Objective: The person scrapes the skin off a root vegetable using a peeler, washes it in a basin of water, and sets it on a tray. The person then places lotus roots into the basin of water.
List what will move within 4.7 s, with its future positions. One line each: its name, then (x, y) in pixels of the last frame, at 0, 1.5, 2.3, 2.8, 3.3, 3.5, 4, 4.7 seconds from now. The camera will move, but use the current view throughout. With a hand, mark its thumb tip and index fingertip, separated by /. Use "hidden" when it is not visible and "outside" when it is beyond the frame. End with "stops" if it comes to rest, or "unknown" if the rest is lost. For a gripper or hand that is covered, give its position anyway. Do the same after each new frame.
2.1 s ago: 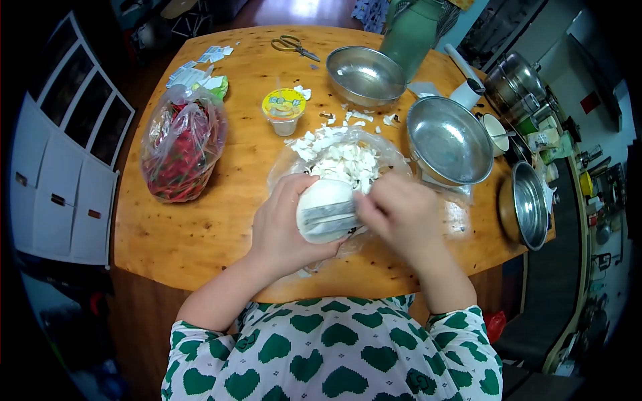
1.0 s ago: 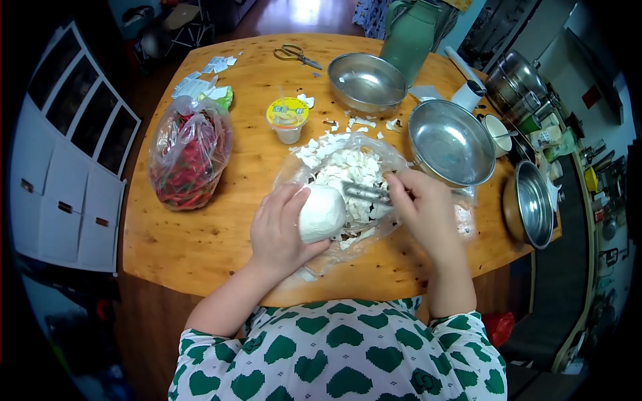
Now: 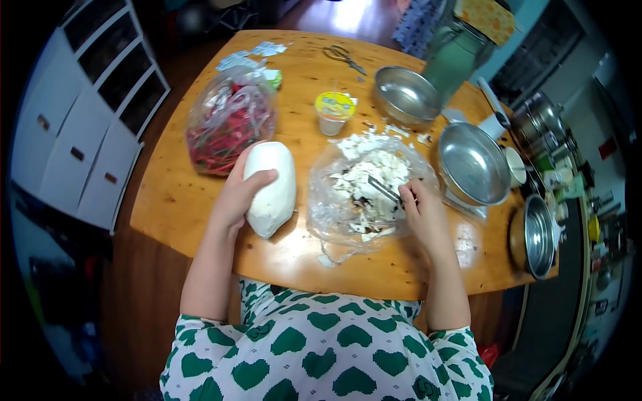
peeled white root vegetable: (270, 187) (284, 187) stops
wooden-handled peeler: (389, 192) (288, 129) stops
clear plastic bag of peelings: (366, 190) (371, 193) (372, 204) (373, 200) (375, 203) (376, 201) (372, 201) (371, 200)
small steel bowl: (407, 95) (407, 95) (407, 95) (407, 95) (407, 95) (404, 88) (393, 79) (393, 79)
left hand: (275, 171)/(268, 145) (328, 147)/(322, 139) (340, 196)/(358, 177) (328, 183)/(346, 171) (329, 188)/(345, 180) stops
right hand: (399, 192)/(406, 192) (395, 153)/(394, 144) (389, 175)/(380, 165) (350, 114)/(343, 106) (393, 135)/(388, 123) (400, 118)/(394, 114) (408, 133)/(420, 129) (362, 130)/(370, 113)

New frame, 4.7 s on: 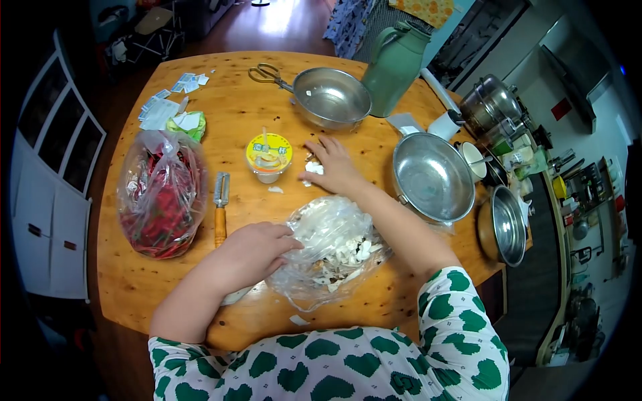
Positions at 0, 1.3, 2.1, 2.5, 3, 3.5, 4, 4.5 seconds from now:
left hand: (283, 259)/(297, 247) (283, 256)/(305, 251) (275, 266)/(295, 268) (271, 249)/(288, 239) (283, 265)/(302, 264) (276, 253)/(295, 252) (278, 249)/(293, 244) (283, 263)/(295, 260)
right hand: (304, 170)/(311, 146) (339, 164)/(333, 167) (348, 184)/(345, 182) (366, 213)/(360, 211) (334, 181)/(330, 176) (334, 179)/(328, 176) (323, 180)/(319, 181) (307, 187)/(298, 181)

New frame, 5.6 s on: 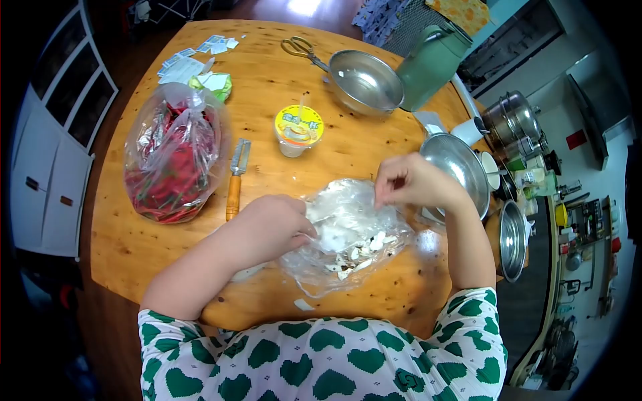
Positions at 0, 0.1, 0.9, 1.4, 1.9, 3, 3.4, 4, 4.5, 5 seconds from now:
peeled white root vegetable: (246, 271) (246, 271) (246, 271) (246, 271) (246, 271) (246, 271) (246, 271) (246, 271) (256, 243) (245, 232)
left hand: (301, 239)/(310, 234) (303, 231)/(310, 227) (301, 251)/(314, 254) (298, 266)/(304, 267) (301, 264)/(304, 264) (303, 225)/(315, 229) (312, 232)/(321, 228) outside (263, 281)/(255, 229) (251, 264)/(237, 211)
right hand: (379, 199)/(379, 197) (389, 217)/(383, 215) (403, 207)/(403, 196) (320, 189)/(314, 184) (305, 187)/(301, 185) (336, 284)/(338, 273) (311, 309)/(313, 302) (350, 254)/(345, 247) (363, 239)/(373, 204) (396, 250)/(389, 233)

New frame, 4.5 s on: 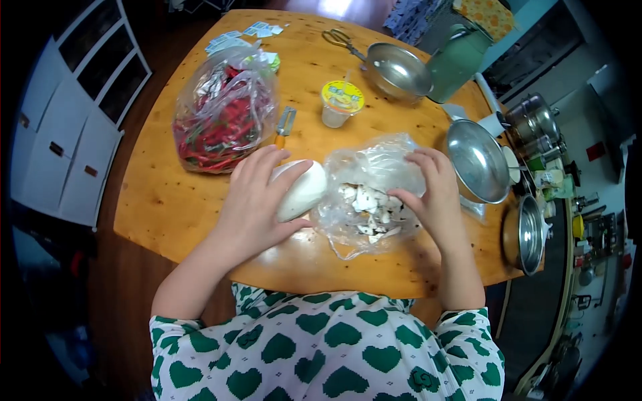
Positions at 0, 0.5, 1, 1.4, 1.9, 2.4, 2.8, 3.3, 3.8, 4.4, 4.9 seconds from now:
peeled white root vegetable: (299, 189) (288, 182) (281, 202) (310, 209) (297, 191) (284, 196) (283, 192) (307, 202) stops
clear plastic bag of peelings: (369, 195) (373, 199) (372, 182) (389, 125) (398, 128) (398, 128) (398, 128) (398, 128) (389, 123) (390, 118) (385, 117)
plastic cup with yellow lid: (341, 102) (341, 102) (341, 102) (341, 102) (341, 102) (341, 102) (317, 117) (414, 150) (400, 117) (365, 110) (365, 110)
left hand: (303, 223)/(307, 163) (292, 210)/(287, 155) (290, 221)/(271, 168) (319, 223)/(299, 176) (309, 207)/(286, 161) (293, 214)/(267, 169) (293, 212)/(266, 169) (378, 116)/(391, 75) (381, 70)/(371, 72) (365, 63)/(358, 66) (360, 71)/(352, 74)
right hand: (398, 192)/(409, 156) (426, 210)/(420, 192) (384, 199)/(388, 193) (398, 141)/(400, 135) (421, 225)/(422, 218) (367, 130)/(362, 119) (342, 117)/(339, 114) (436, 159)/(433, 156) (421, 125)/(421, 124) (343, 154)/(339, 149) (383, 132)/(377, 127)

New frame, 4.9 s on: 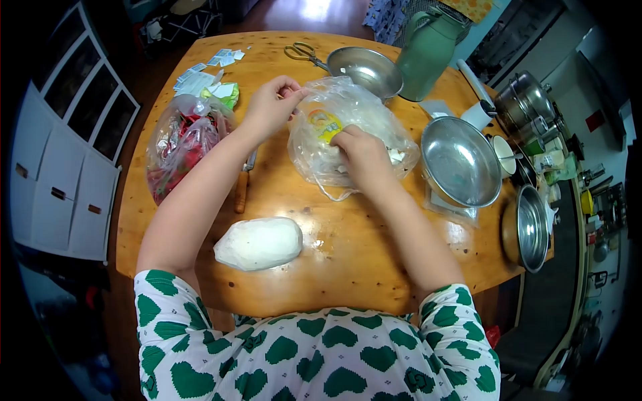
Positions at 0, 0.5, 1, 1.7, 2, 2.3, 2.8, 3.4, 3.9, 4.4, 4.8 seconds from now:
peeled white root vegetable: (259, 244) (259, 244) (256, 239) (250, 223) (340, 199) (538, 224) hidden hidden (620, 264) (616, 248) (612, 237)
left hand: (307, 92)/(300, 96) (289, 187)/(295, 129) (270, 255)/(255, 204) (199, 205)/(264, 182) (284, 169)/(345, 169) (525, 229)/(486, 195) unknown
right hand: (340, 154)/(333, 149) (359, 200)/(353, 189) (343, 241)/(338, 228) (302, 242)/(304, 238) (365, 169)/(365, 143) (554, 238)/(540, 201) unknown

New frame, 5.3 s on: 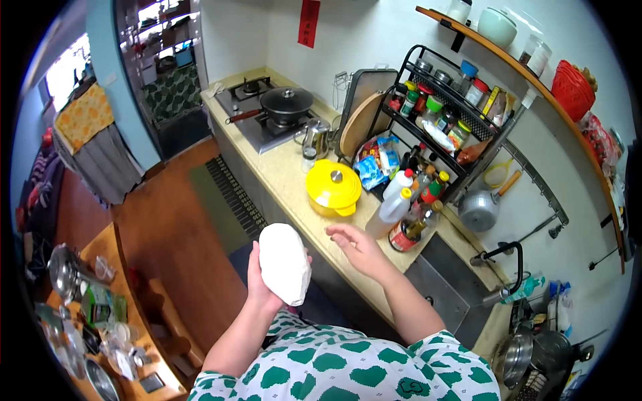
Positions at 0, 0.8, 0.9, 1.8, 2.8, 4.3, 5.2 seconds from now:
peeled white root vegetable: (284, 263) (321, 107) (324, 104) (308, 93) outside hidden hidden
gray-rimmed cutting board tray: (363, 100) (371, 98) (371, 96) (358, 53) (93, 383) hidden (104, 396)
left hand: (253, 241)/(292, 237) (310, 92)/(331, 96) (313, 90)/(334, 95) (295, 77)/(320, 74) unknown
right hand: (333, 237)/(329, 230) (366, 73)/(375, 67) (366, 72)/(375, 63) (338, 55)/(346, 34) unknown

